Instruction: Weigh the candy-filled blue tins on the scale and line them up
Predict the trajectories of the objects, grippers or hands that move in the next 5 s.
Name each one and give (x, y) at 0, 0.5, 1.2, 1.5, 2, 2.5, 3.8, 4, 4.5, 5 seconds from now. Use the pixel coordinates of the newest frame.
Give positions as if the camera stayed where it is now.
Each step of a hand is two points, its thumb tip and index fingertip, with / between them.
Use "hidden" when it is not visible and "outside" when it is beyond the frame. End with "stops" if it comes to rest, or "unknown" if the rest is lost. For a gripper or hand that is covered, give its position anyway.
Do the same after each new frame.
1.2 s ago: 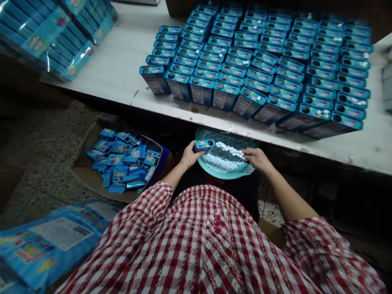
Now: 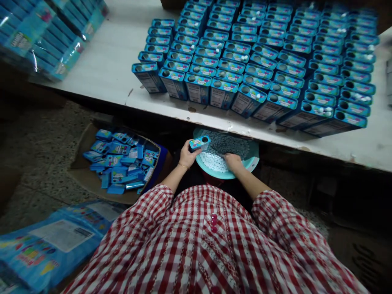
narrow metal scoop: (220, 154) (221, 154) (226, 148) (228, 148) (216, 157) (223, 149) (215, 158) (219, 156) (221, 148) (227, 148)
right hand: (228, 159)/(225, 159) (233, 159)/(228, 157) (243, 151)/(236, 152) (238, 156)/(235, 156) (229, 162)/(222, 159) (240, 151)/(231, 153) (224, 160)/(218, 159) (232, 159)/(226, 157) (238, 149)/(233, 152) (246, 153)/(235, 149)

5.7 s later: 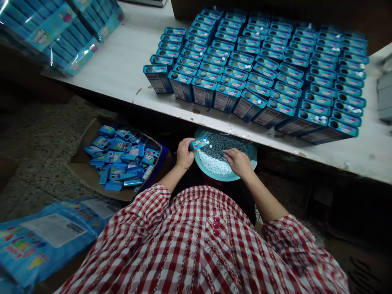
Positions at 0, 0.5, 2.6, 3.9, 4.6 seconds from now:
blue candy tin: (199, 144) (214, 150) (173, 50) stops
narrow metal scoop: (222, 154) (243, 164) (230, 160) (228, 162) (235, 151)
row of blue candy tins: (167, 49) (167, 49) (177, 20) (179, 24) (179, 24)
left hand: (193, 149)/(196, 141) (212, 160)/(206, 144) (175, 71)/(163, 53) unknown
right hand: (225, 156)/(221, 153) (215, 153)/(218, 146) (231, 165)/(229, 162) (231, 167)/(230, 164) (240, 160)/(238, 160)

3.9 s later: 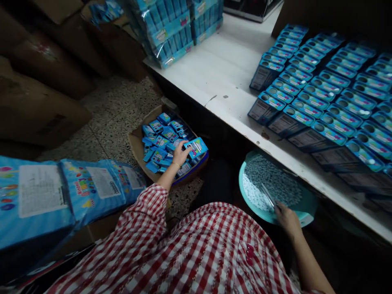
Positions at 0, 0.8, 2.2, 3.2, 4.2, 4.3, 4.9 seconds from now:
blue candy tin: hidden (232, 195) (267, 186) (248, 176) (265, 181) (261, 177) (252, 171)
narrow metal scoop: (269, 197) (283, 190) (288, 198) hidden (284, 190) (287, 191) (252, 188)
right hand: (273, 205)/(271, 201) (288, 203)/(283, 201) (301, 206)/(291, 203) unknown

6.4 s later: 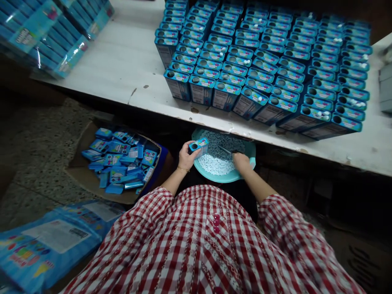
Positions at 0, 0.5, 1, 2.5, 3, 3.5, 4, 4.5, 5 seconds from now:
blue candy tin: (198, 147) (196, 145) (209, 150) (206, 149) (210, 151) (210, 150) (169, 115) (149, 81) (162, 63)
narrow metal scoop: (226, 150) (213, 161) (222, 153) (224, 154) (224, 154) (239, 153) (222, 158) (222, 162) (227, 156)
left hand: (200, 150)/(195, 143) (197, 145)/(191, 139) (209, 155)/(208, 145) (206, 154)/(204, 145) (209, 155)/(209, 146) (209, 156)/(208, 146) (171, 118)/(163, 107) (151, 81)/(145, 70) (123, 113)/(115, 109)
right hand: (235, 159)/(230, 158) (223, 165)/(217, 164) (234, 156)/(226, 156) (236, 159)/(228, 157) (234, 155)/(227, 156) (253, 157)/(243, 153) (234, 163)/(227, 158) (232, 166)/(225, 164) (233, 163)/(232, 159)

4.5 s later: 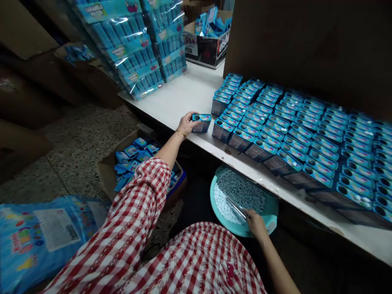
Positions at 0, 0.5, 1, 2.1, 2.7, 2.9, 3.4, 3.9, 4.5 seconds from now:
blue candy tin: (201, 123) (213, 113) stops
blue candy tin: hidden hidden (166, 177) (216, 203) (231, 191) (231, 192) (230, 189) (224, 184) (228, 188)
narrow metal scoop: (237, 207) (243, 202) (240, 204) (229, 204) (250, 203) (249, 202) (255, 203) (252, 202) (248, 200)
left hand: (201, 122)/(200, 114) (167, 135)/(162, 131) (170, 191)/(167, 184) (216, 200)/(212, 192) (230, 196)/(233, 187) (230, 196)/(235, 189) (229, 194)/(230, 186) (225, 190)/(222, 180) (227, 192)/(228, 183)
right hand: (248, 217)/(240, 210) (249, 212)/(247, 206) (247, 214)/(246, 210) (235, 210)/(229, 206) (262, 214)/(254, 208) (264, 209)/(254, 205) (268, 210)/(259, 206) unknown

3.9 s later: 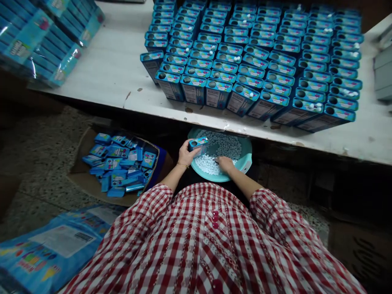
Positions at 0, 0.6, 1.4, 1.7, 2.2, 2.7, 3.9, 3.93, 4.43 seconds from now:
blue candy tin: (198, 144) (203, 146) (204, 146) (194, 145) (192, 144) (205, 148) (196, 147) stops
narrow metal scoop: (226, 149) (222, 149) (226, 150) (219, 151) (213, 159) hidden (213, 157) (213, 159) (218, 154)
left hand: (200, 148)/(195, 141) (203, 150)/(202, 142) (204, 151)/(202, 143) (196, 149)/(190, 142) (195, 148)/(189, 140) (203, 152)/(204, 144) (197, 152)/(192, 144) (197, 152)/(192, 144) (198, 150)/(195, 142)

